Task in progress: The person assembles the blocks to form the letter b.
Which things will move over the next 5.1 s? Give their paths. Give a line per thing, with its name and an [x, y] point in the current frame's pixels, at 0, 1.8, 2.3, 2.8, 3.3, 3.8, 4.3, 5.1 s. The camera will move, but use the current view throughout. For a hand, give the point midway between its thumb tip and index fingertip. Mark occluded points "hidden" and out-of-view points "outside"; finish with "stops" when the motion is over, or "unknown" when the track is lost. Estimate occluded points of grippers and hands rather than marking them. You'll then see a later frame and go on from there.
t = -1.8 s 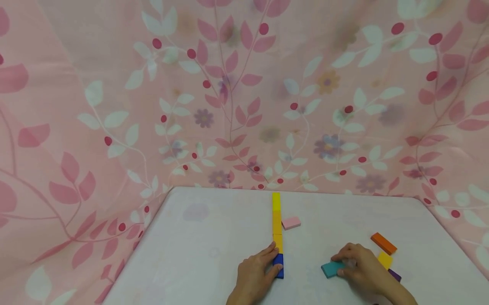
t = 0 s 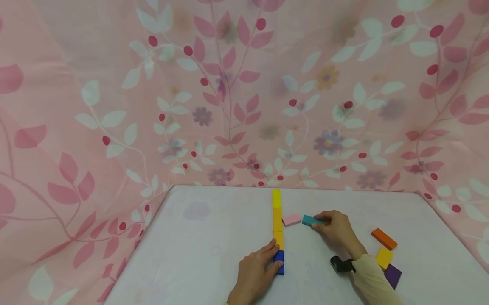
orange block: [384, 239] [384, 239] [384, 239] [378, 237] [362, 235] [349, 235] [335, 238] [328, 239]
right hand: [313, 224] [361, 214] unknown

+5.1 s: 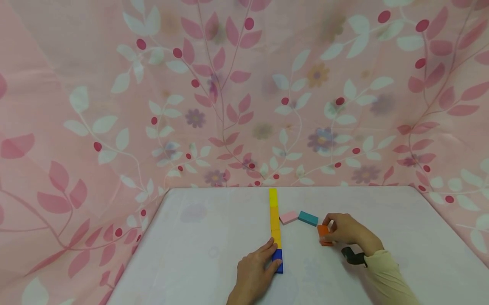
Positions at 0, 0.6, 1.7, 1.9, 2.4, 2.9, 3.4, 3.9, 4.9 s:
yellow block: [376, 254] [376, 254] [376, 254] [376, 254] [376, 254] [376, 254] [376, 254] [373, 257] [353, 259]
purple block: [387, 272] [387, 272] [387, 272] [387, 272] [387, 272] [387, 272] [387, 272] [387, 272] [373, 270]
right hand: [322, 235] [320, 234] [319, 233] [319, 233] [319, 233] [321, 231] [355, 230] [377, 256] [352, 257]

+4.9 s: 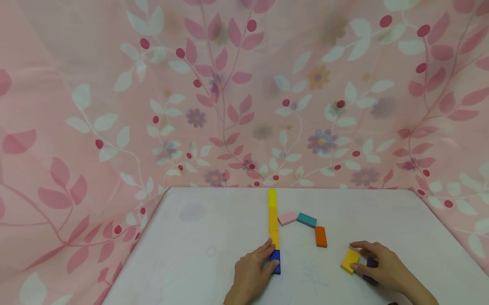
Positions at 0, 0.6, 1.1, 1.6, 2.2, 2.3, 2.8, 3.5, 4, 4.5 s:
yellow block: [351, 261] [333, 263] [318, 265] [298, 265] [292, 265] stops
right hand: [350, 259] [332, 263] [316, 267] [299, 266] [293, 267] [292, 267] [292, 267] [299, 257] [350, 254] [370, 269]

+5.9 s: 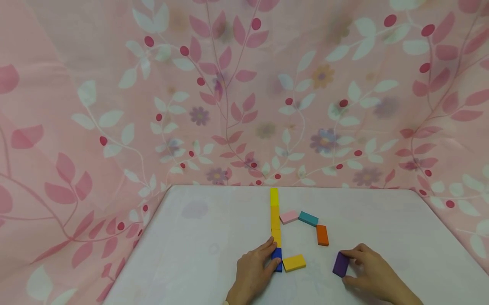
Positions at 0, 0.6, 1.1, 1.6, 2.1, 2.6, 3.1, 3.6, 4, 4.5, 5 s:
purple block: [341, 264] [329, 261] [321, 257] [318, 255] [315, 253] stops
right hand: [340, 269] [329, 268] [322, 264] [318, 263] [315, 261] [313, 259] [300, 268] [298, 266] [299, 266] [298, 267] [316, 243]

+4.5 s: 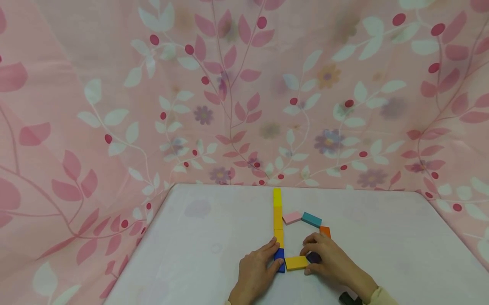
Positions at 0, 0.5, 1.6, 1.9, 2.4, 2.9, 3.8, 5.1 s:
right hand: [300, 268] [320, 245] [316, 252] [315, 252] [329, 234] [327, 237] [317, 251] [348, 226]

